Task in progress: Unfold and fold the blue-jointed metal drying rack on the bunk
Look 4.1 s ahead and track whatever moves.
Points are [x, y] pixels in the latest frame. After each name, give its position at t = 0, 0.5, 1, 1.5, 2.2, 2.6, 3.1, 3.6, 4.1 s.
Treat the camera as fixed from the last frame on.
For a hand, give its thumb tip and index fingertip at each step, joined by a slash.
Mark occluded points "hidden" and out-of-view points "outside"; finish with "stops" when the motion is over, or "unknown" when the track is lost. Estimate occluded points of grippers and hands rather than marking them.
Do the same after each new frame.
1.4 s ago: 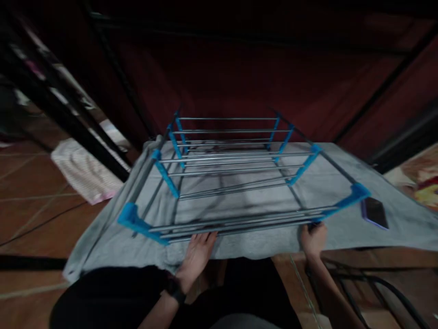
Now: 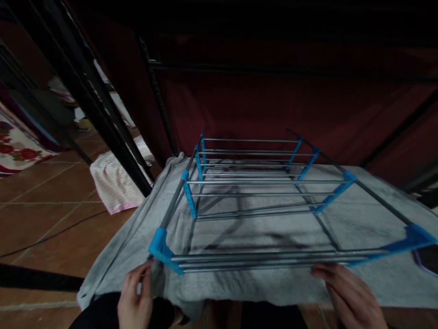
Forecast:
metal drying rack with blue joints: [261, 196] [250, 185] [249, 191] stops
left hand: [150, 277]/[153, 269] [173, 225]/[176, 225] [194, 217]/[194, 210] [194, 213]/[194, 208] [197, 209]/[197, 205] stops
right hand: [325, 283]/[312, 273] [261, 228]/[250, 223] [236, 216]/[231, 216] unknown

